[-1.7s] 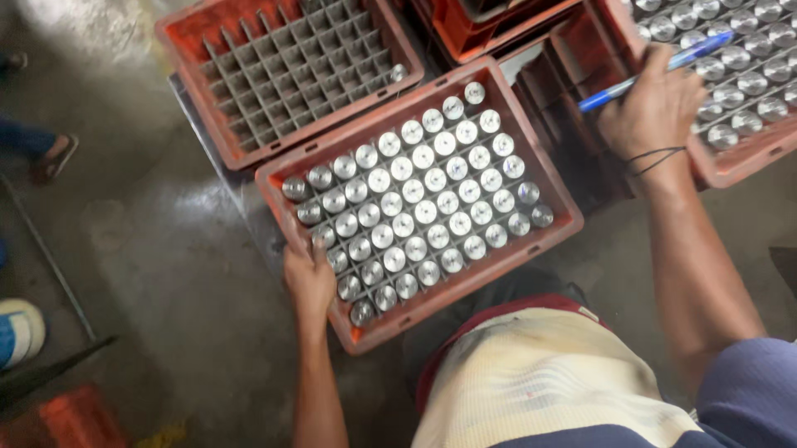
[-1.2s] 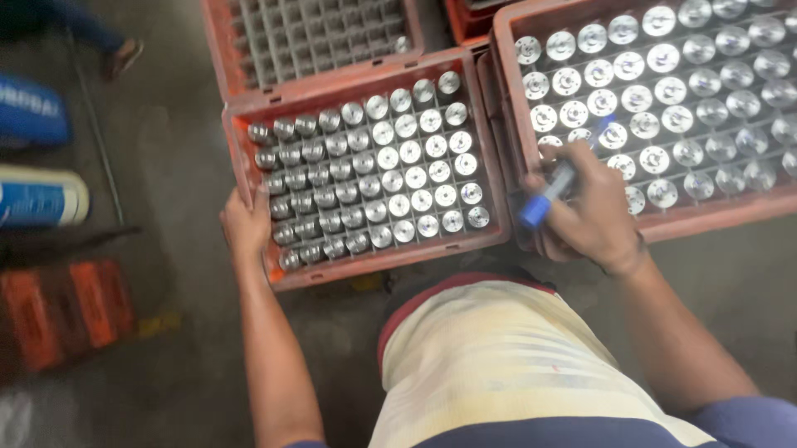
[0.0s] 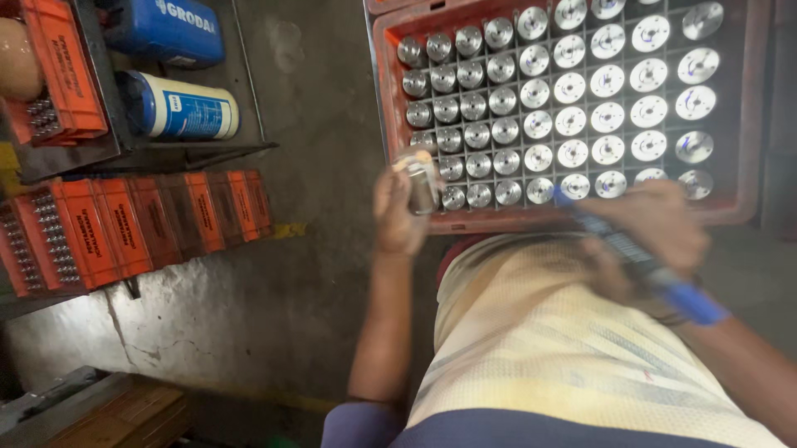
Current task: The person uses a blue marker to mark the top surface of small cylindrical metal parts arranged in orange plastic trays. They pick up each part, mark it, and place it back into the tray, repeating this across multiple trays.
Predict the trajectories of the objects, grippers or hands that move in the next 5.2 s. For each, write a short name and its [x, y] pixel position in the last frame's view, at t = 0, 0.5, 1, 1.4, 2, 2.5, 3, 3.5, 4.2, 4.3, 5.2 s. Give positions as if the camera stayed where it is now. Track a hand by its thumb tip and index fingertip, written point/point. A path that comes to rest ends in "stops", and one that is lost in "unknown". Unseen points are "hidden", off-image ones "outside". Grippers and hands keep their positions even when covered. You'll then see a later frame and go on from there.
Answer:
blue permanent marker: [638, 255] [549, 272] [582, 252] [609, 252] [549, 264] [587, 241] [561, 266] [567, 258] [617, 235] [620, 241] [622, 242]
steel cylindrical part: [420, 184] [470, 194] [425, 175] stops
steel cylindrical part: [451, 168] [451, 168] [451, 168] [436, 175] [481, 184] [452, 168] hidden hidden hidden hidden hidden
steel cylindrical part: [478, 164] [478, 164] [478, 164] [478, 164] [478, 164] [478, 164] [478, 158] [493, 174] hidden hidden hidden
steel cylindrical part: [506, 162] [506, 162] [506, 162] [506, 162] [506, 162] [506, 162] [506, 162] [501, 161] [495, 160] [484, 154] [493, 155]
left hand: [402, 174]/[422, 158] [470, 173]/[466, 155] [434, 188]/[416, 167] [448, 179]/[430, 159] [486, 163]/[481, 143] [461, 172]/[451, 151] [462, 141]/[493, 129] [499, 157]/[497, 140] [515, 172]/[489, 144] [497, 167]/[485, 137] [512, 154]/[491, 140]
right hand: [581, 229]/[581, 205] [506, 253]/[504, 240] [542, 237]/[540, 213] [557, 229]/[559, 208] [517, 252]/[513, 233] [548, 226]/[543, 205] [532, 249]/[524, 224] [529, 246]/[525, 226] [581, 217]/[580, 195] [581, 220]/[580, 196] [584, 224]/[582, 202]

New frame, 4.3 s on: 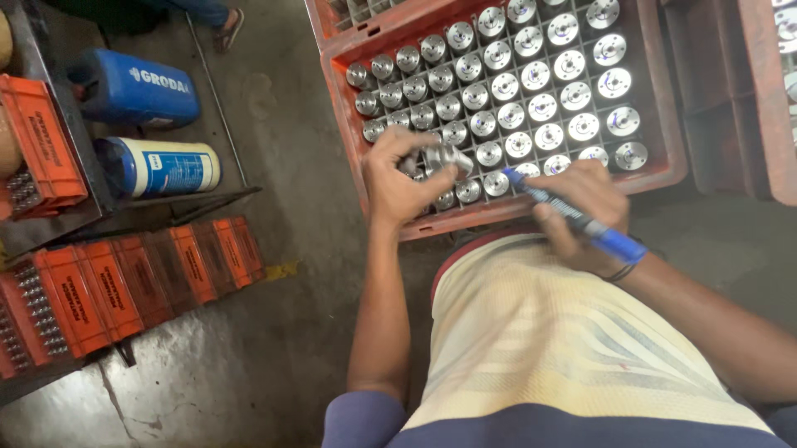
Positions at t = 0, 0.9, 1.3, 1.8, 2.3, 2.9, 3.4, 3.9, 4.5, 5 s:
blue permanent marker: [574, 217] [576, 217] [593, 214] [572, 230] [577, 226] [615, 212] [583, 226] [577, 245] [641, 223] [601, 240]
steel cylindrical part: [489, 153] [489, 153] [486, 155] [490, 162] [501, 165] hidden hidden hidden hidden hidden
steel cylindrical part: [549, 136] [549, 136] [549, 136] [549, 136] [549, 136] [549, 136] [549, 136] [549, 136] [539, 142] [535, 155]
left hand: [456, 168]/[441, 144] [469, 156]/[448, 146] [498, 166]/[469, 151] [465, 125]/[506, 136] [492, 146]/[502, 133] [521, 158]/[489, 145] [490, 128]/[510, 124] [508, 135]/[513, 130] [548, 149]/[521, 125] [519, 118]/[551, 131]
right hand: [536, 204]/[530, 181] [540, 207]/[534, 187] [556, 200]/[552, 179] [536, 218]/[533, 198] [543, 211]/[538, 191] [580, 197]/[580, 174] [554, 207]/[552, 189] [547, 230]/[543, 210] [604, 202]/[606, 181] [567, 224]/[566, 203]

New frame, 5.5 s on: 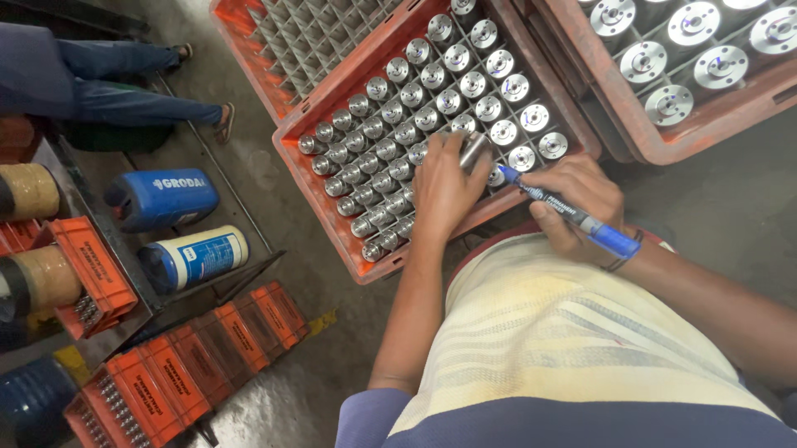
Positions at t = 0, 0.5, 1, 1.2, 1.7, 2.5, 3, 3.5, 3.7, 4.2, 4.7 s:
blue permanent marker: [569, 212] [582, 207] [540, 235] [546, 235] [582, 210] [527, 238] [546, 219] [550, 210] [524, 234] [515, 234] [533, 214]
steel cylindrical part: [494, 175] [479, 172] [475, 164] [476, 169] [486, 173] stops
steel cylindrical part: [470, 187] [470, 187] [470, 187] [470, 187] [470, 187] [467, 167] [461, 173] [469, 188] stops
steel cylindrical part: hidden hidden hidden hidden hidden hidden hidden [439, 198] [419, 169] [449, 178] [439, 209]
left hand: [484, 157]/[463, 137] [493, 185]/[475, 167] [450, 134]/[490, 141] [478, 149]/[475, 137] [456, 166]/[461, 158] [444, 144]/[477, 138] [461, 163]/[461, 161] [452, 204]/[437, 187] [391, 158]/[411, 147] [442, 156]/[443, 148] [407, 186]/[419, 177]
right hand: [534, 200]/[531, 181] [545, 195]/[543, 174] [510, 229]/[501, 212] [513, 227]/[507, 210] [543, 199]/[542, 177] [498, 232]/[487, 216] [509, 213]/[503, 194] [514, 204]/[510, 183] [495, 228]/[485, 207] [486, 232]/[478, 217] [501, 208]/[493, 189]

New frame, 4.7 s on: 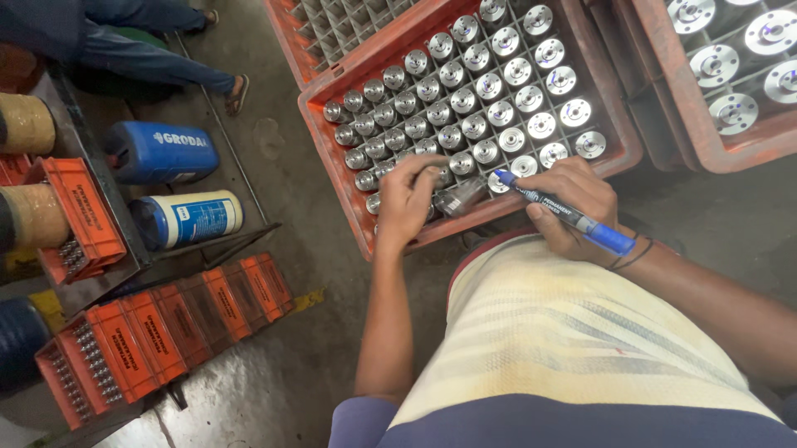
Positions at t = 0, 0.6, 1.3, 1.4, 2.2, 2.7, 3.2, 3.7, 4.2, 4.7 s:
blue permanent marker: [563, 212] [556, 205] [511, 236] [526, 221] [537, 212] [501, 225] [503, 235] [511, 224] [515, 217] [488, 255]
steel cylindrical part: hidden [447, 199] [453, 174] [451, 176] [446, 200] stops
steel cylindrical part: hidden hidden hidden hidden [424, 208] [429, 191] [426, 195] [408, 212] [419, 213] [419, 213]
steel cylindrical part: [405, 220] [405, 220] [405, 220] [405, 220] hidden hidden hidden hidden [405, 215] [388, 206]
left hand: [433, 168]/[445, 160] [453, 198]/[427, 202] [430, 150]/[456, 147] [426, 152]/[461, 149] [438, 214]/[412, 205] [408, 165]/[440, 161] [418, 173]/[430, 162] [390, 202]/[386, 196] [413, 220]/[392, 212] [356, 184]/[383, 177]
right hand: [531, 202]/[526, 181] [522, 197]/[516, 179] [486, 229]/[472, 214] [494, 216]/[482, 199] [505, 207]/[496, 189] [472, 224]/[460, 209] [476, 231]/[464, 217] [481, 221]/[470, 206] [485, 216]/[473, 201] [464, 250]/[453, 236]

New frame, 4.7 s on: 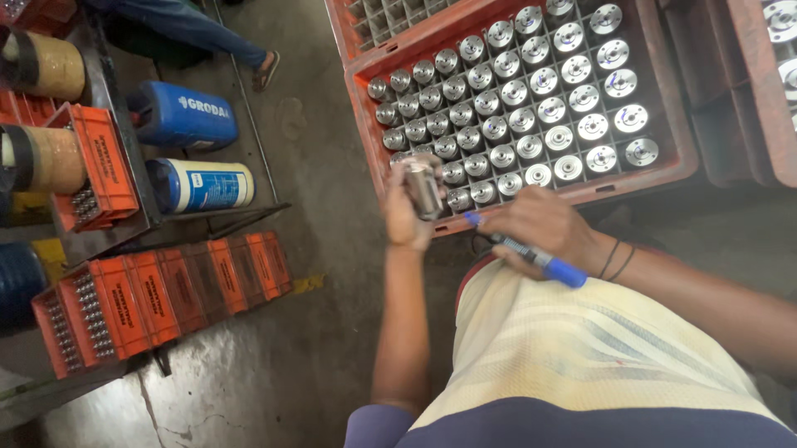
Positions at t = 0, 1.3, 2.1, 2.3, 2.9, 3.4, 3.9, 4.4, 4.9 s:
blue permanent marker: [524, 250] [539, 223] [517, 238] [517, 241] [528, 228] [551, 213] [530, 234] [530, 221] [545, 211]
steel cylindrical part: [423, 190] [435, 206] stops
steel cylindrical part: hidden [414, 212] [438, 194] [439, 202] [412, 214] stops
steel cylindrical part: [402, 162] [402, 162] [402, 162] [402, 162] [402, 162] [384, 165] [455, 184] [404, 163] [401, 163]
steel cylindrical part: [424, 155] [424, 155] [424, 155] [424, 155] [424, 155] [424, 155] [424, 155] [416, 156] [407, 158]
left hand: [394, 164]/[422, 160] [420, 220]/[406, 206] [413, 172]/[441, 164] [438, 177]/[434, 168] [404, 205]/[393, 194] [388, 169]/[368, 154] [433, 160]/[461, 153] [413, 157]/[393, 155] [419, 164]/[401, 149]
right hand: [500, 242]/[491, 226] [511, 219]/[501, 202] [482, 237]/[473, 221] [487, 242]/[475, 225] [497, 226]/[486, 208] [515, 209]/[506, 190] [496, 231]/[486, 213] [499, 219]/[490, 200] [512, 206]/[503, 189]

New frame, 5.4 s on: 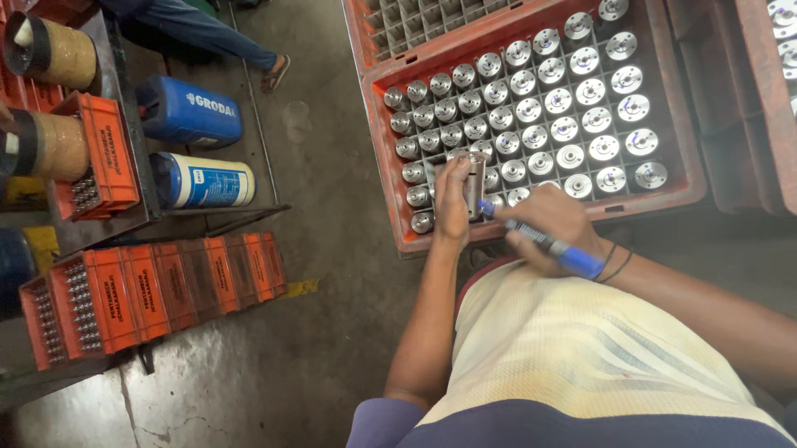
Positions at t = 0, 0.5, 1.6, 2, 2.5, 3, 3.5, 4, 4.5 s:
blue permanent marker: [540, 240] [547, 219] [538, 207] [565, 190] [586, 188] [573, 185] [592, 181] [590, 205] [572, 208]
steel cylindrical part: [474, 184] [430, 163] hidden hidden hidden [430, 171] stops
steel cylindrical part: [481, 151] [481, 151] [481, 151] [481, 151] [460, 150] [495, 148] [471, 164] hidden hidden
steel cylindrical part: [507, 143] [507, 143] [507, 143] [507, 143] [507, 143] [507, 143] [507, 143] [481, 138] [505, 154]
left hand: [464, 164]/[477, 154] [445, 159]/[432, 153] [467, 133]/[471, 130] [455, 161]/[436, 149] [476, 154]/[460, 136] [483, 123]/[497, 126] [484, 177]/[461, 149] [488, 142]/[487, 124] [505, 131]/[510, 122]
right hand: [508, 233]/[499, 216] [519, 215]/[510, 196] [514, 203]/[504, 183] [535, 181]/[524, 162] [550, 180]/[544, 160] [537, 181]/[532, 158] [559, 172]/[554, 152] [556, 193]/[549, 171] [546, 198]/[538, 181]

